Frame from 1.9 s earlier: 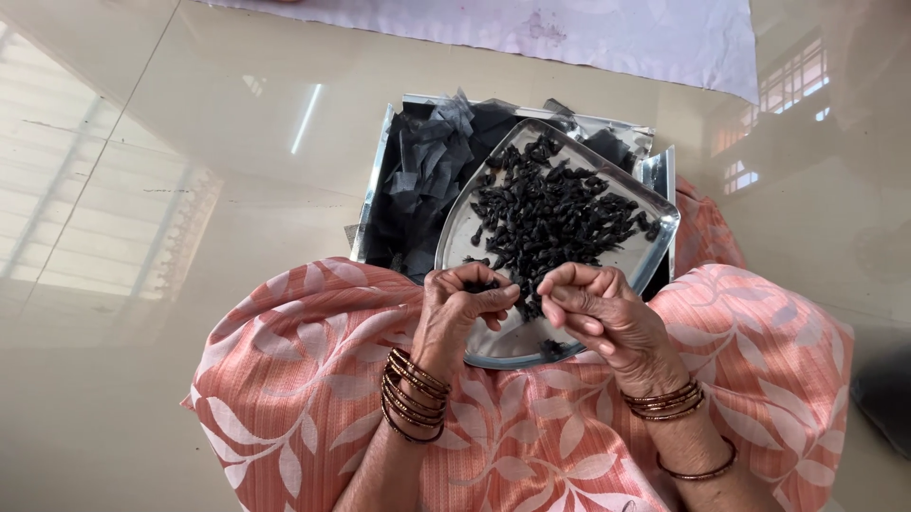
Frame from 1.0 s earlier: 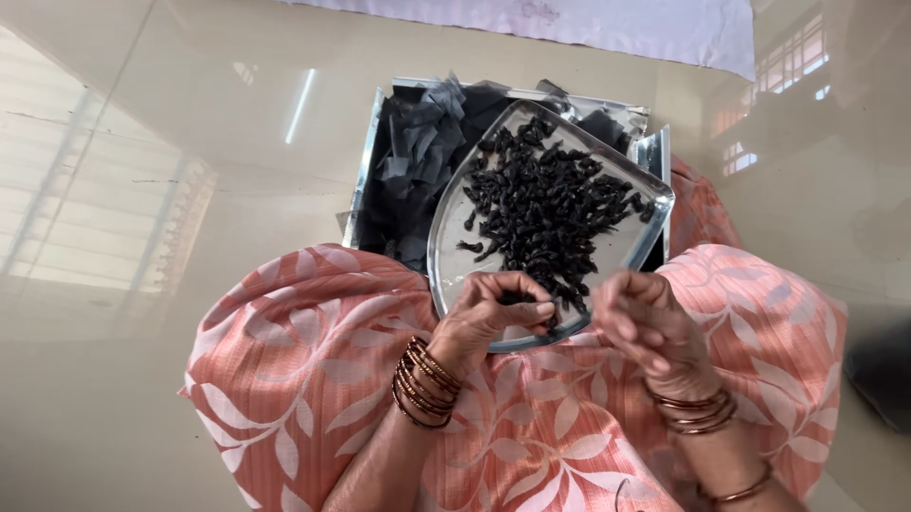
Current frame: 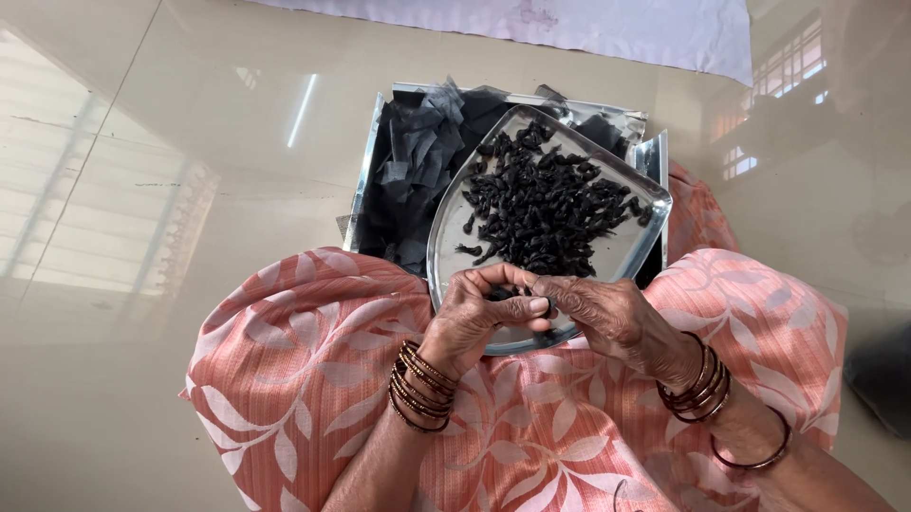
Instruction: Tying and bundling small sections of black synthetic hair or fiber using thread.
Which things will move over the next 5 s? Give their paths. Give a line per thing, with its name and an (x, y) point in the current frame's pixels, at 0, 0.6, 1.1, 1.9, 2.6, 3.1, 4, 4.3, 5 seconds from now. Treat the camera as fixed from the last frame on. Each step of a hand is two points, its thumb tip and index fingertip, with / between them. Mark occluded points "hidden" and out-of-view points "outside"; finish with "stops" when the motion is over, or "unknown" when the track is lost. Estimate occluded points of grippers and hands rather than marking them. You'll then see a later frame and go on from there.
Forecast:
black fiber bundle: (512, 296) (504, 287) (467, 261) (482, 272) (508, 297) (509, 289) (511, 301) (474, 274) (483, 280)
thin black thread: hidden hidden hidden (571, 288) hidden hidden (580, 302) (553, 293) (511, 310)
left hand: (536, 300)/(538, 286) (527, 286)/(534, 281) (487, 255)/(487, 251) (501, 268)/(500, 263) (531, 303)/(529, 289) (526, 288)/(533, 282) (540, 316)/(537, 314) (491, 279)/(493, 275) (506, 282)/(505, 280)
right hand: (574, 318)/(538, 279) (551, 336)/(548, 294) (634, 292)/(618, 294) (659, 277)/(638, 278) (569, 323)/(533, 287) (571, 323)/(564, 291) (625, 264)/(618, 286) (718, 236)/(700, 251) (600, 256)/(601, 258)

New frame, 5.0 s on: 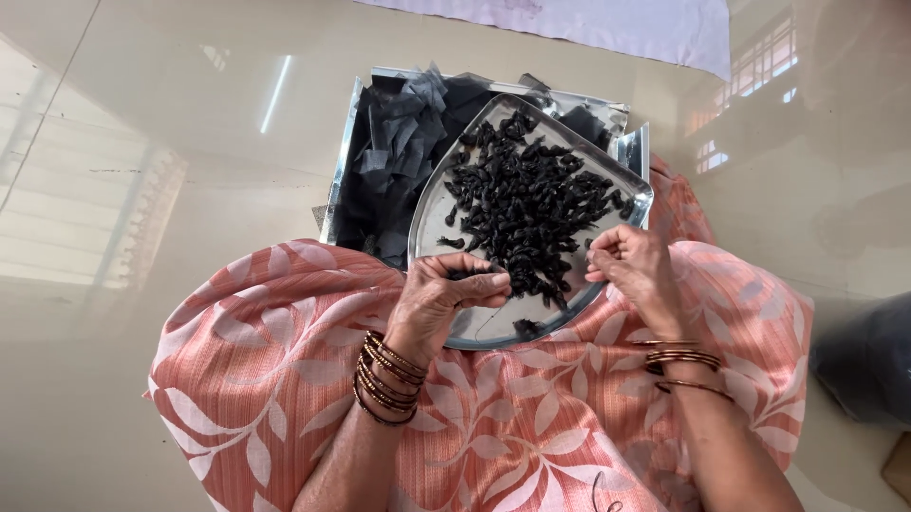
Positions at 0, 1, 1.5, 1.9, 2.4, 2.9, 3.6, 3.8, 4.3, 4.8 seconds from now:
black fiber bundle: (473, 273) (488, 272) (489, 274) (484, 270) (462, 266) (412, 244) (444, 262) (477, 284) (507, 312) (475, 277)
thin black thread: (501, 304) hidden hidden hidden hidden hidden (498, 272) (494, 327) (544, 305) hidden
left hand: (497, 276)/(495, 273) (516, 284)/(511, 278) (518, 279)/(516, 272) (514, 274)/(512, 272) (494, 270)/(489, 266) (439, 249)/(432, 246) (471, 268)/(466, 270) (500, 283)/(499, 282) (530, 330)/(530, 325) (511, 278)/(507, 272)
right hand: (589, 250)/(590, 252) (540, 264)/(533, 257) (542, 283)/(537, 271) (540, 274)/(536, 265) (528, 299)/(517, 289) (482, 282)/(456, 277) (544, 249)/(523, 268) (523, 333)/(504, 335) (562, 279)/(553, 291) (611, 249)/(592, 240)

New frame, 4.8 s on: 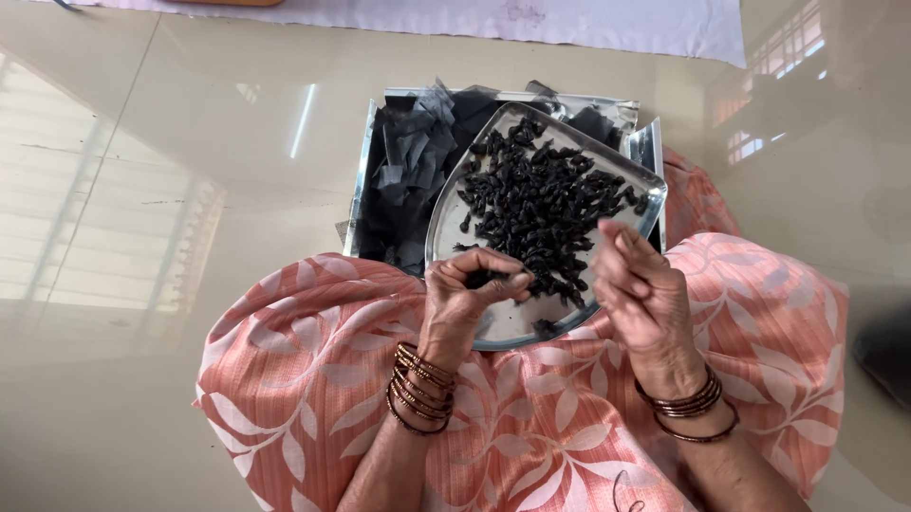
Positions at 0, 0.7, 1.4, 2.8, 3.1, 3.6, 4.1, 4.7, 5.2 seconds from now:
black fiber bundle: (487, 277) (508, 288) (434, 247) (503, 287) (503, 281) (455, 261) (471, 273) (453, 271) (495, 280)
thin black thread: hidden hidden (526, 289) hidden hidden (549, 264) (547, 293) (548, 297) (548, 300)
left hand: (522, 276)/(517, 271) (535, 297)/(533, 288) (462, 237)/(463, 235) (528, 295)/(529, 281) (520, 278)/(533, 275) (477, 251)/(479, 248) (501, 269)/(502, 273) (482, 266)/(486, 265) (522, 278)/(524, 279)
right hand: (618, 242)/(599, 234) (573, 315)/(530, 269) (610, 296)/(591, 299) (544, 337)/(525, 265) (543, 330)/(536, 284) (647, 257)/(625, 264) (613, 268)/(599, 280) (591, 247)/(584, 246) (573, 293)/(564, 288)

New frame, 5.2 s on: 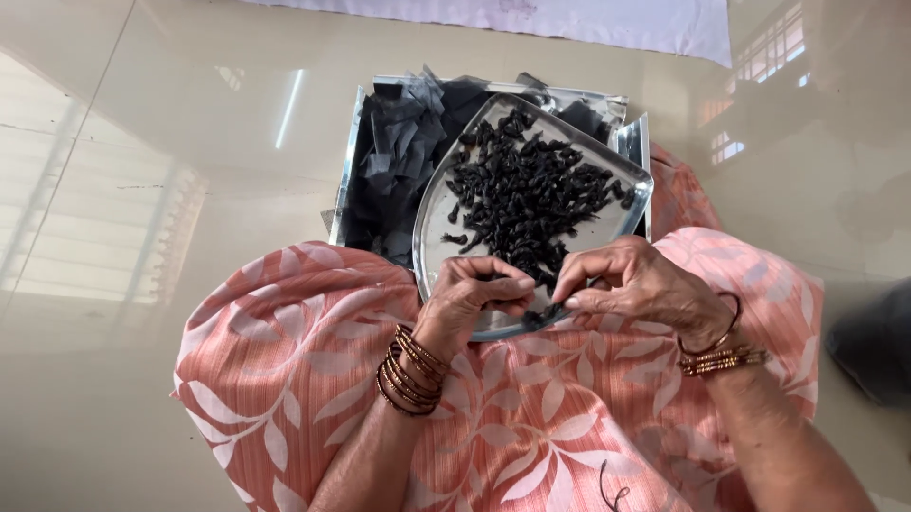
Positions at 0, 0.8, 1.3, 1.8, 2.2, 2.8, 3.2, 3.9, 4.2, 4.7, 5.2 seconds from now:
black fiber bundle: (494, 279) (491, 277) (472, 269) (466, 271) (461, 267) (478, 272) (507, 296) (463, 246) (471, 269) (512, 294) (518, 294)
thin black thread: (547, 302) hidden hidden hidden (507, 269) (508, 310) (542, 294) hidden hidden hidden hidden
left hand: (521, 278)/(523, 279) (517, 278)/(519, 276) (501, 274)/(496, 276) (494, 275)/(488, 274) (491, 269)/(488, 272) (504, 271)/(500, 270) (532, 307)/(528, 302) (494, 250)/(493, 252) (502, 271)/(500, 269) (544, 310)/(536, 301) (546, 306)/(537, 297)
right hand: (572, 295)/(563, 290) (552, 270)/(545, 265) (559, 285)/(551, 291) (521, 313)/(504, 292) (542, 257)/(525, 264) (542, 324)/(514, 326) (564, 270)/(551, 285) (622, 193)/(591, 188) (609, 233)/(580, 206) (563, 335)/(550, 287) (580, 323)/(554, 269)

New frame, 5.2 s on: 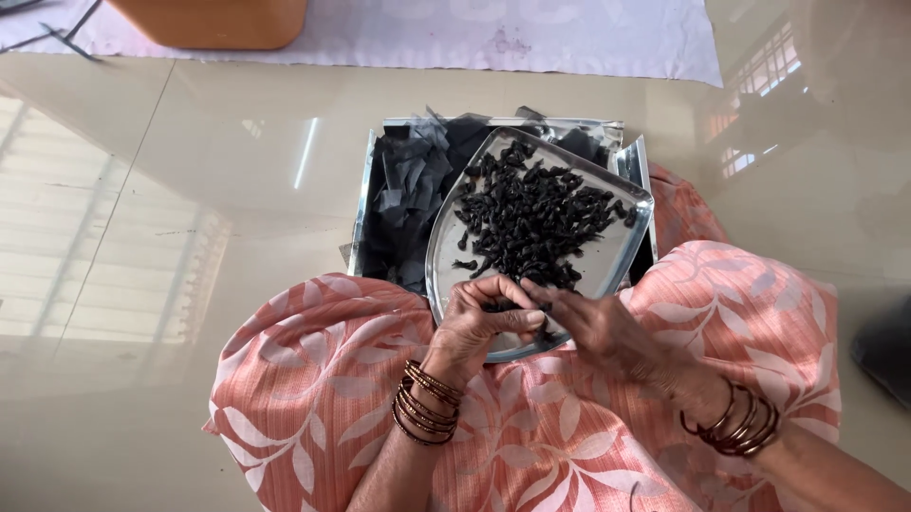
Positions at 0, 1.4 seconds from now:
black fiber bundle: (507, 304) (463, 282)
left hand: (535, 314)/(526, 306) (486, 278)/(482, 274)
right hand: (573, 329)/(540, 278) (679, 287)/(659, 308)

